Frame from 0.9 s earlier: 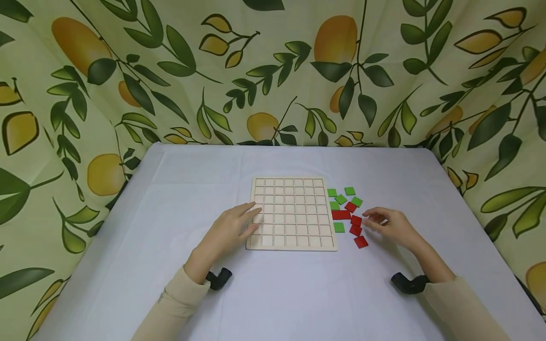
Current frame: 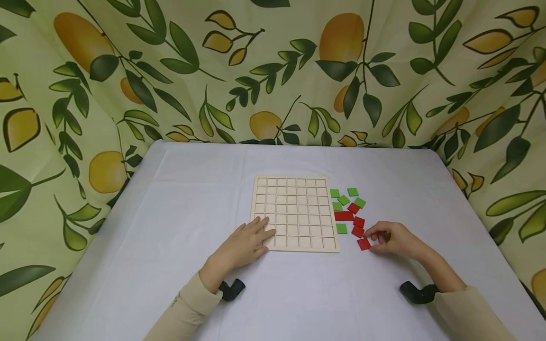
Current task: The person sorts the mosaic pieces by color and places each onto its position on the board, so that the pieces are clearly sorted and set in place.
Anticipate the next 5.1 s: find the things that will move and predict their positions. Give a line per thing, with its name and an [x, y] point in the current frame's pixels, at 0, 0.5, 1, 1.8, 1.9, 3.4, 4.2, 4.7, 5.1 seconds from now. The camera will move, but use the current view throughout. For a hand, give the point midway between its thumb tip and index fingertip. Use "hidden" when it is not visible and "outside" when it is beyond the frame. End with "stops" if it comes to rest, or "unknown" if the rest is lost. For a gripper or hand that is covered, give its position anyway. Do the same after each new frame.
red square mosaic tile: [364, 244] [364, 242] [356, 232] [330, 220] [328, 219] [288, 204] [271, 201] [265, 200] [262, 200]
right hand: [371, 246] [373, 245] [365, 237] [339, 225] [337, 224] [294, 208] [277, 203] [270, 203] [267, 202]

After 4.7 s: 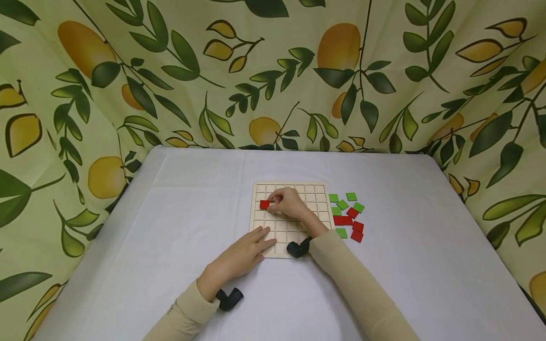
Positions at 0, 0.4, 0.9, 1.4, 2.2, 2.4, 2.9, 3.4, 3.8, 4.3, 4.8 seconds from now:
right hand: [269, 207] [266, 206] [264, 207] [266, 207] [282, 212] [287, 213] [303, 216] [315, 217] [325, 219] [336, 223] [347, 224]

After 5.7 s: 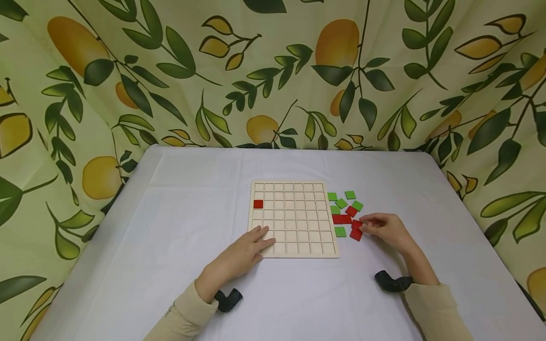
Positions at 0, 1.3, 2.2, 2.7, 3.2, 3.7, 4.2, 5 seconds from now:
red square mosaic tile: [357, 224] [359, 225] [356, 223] [350, 221] [344, 221] [334, 218] [325, 214] [312, 211]
right hand: [364, 225] [367, 229] [364, 227] [359, 224] [350, 224] [342, 221] [333, 217] [320, 214]

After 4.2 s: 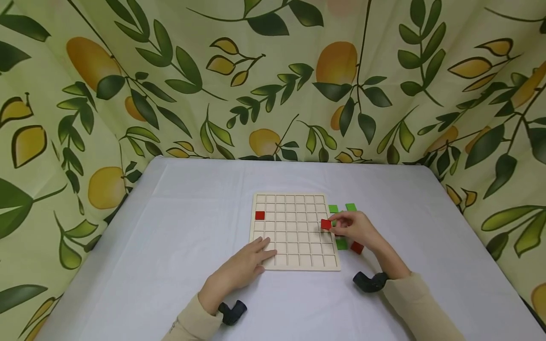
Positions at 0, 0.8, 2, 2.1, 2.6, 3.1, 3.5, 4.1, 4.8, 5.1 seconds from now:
red square mosaic tile: [326, 224] [313, 221] [294, 219] [293, 219] [286, 218] [280, 217] [278, 216] [272, 215] stops
right hand: [334, 228] [321, 224] [301, 222] [299, 222] [292, 221] [286, 219] [284, 218] [278, 217] stops

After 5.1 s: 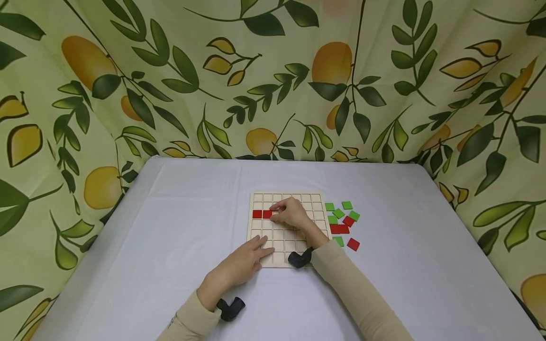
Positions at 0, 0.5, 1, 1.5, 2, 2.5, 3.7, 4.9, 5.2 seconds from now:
right hand: [272, 216] [275, 214] [279, 215] [287, 216] [296, 222] [305, 226] [333, 236] [354, 246] [356, 247]

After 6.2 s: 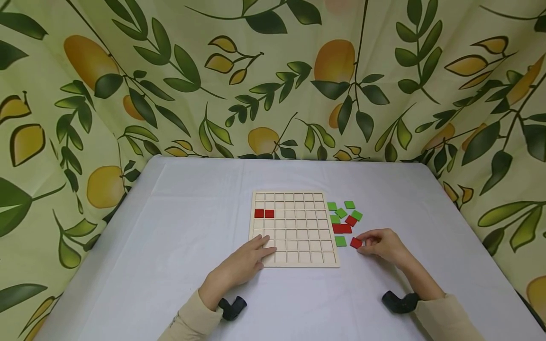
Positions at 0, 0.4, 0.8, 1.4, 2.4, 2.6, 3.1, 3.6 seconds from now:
red square mosaic tile: [356, 242] [355, 241] [353, 237] [347, 232] [337, 226] [334, 225] [326, 222] [319, 222]
right hand: [363, 249] [362, 246] [359, 241] [353, 236] [342, 228] [339, 228] [333, 226] [325, 224]

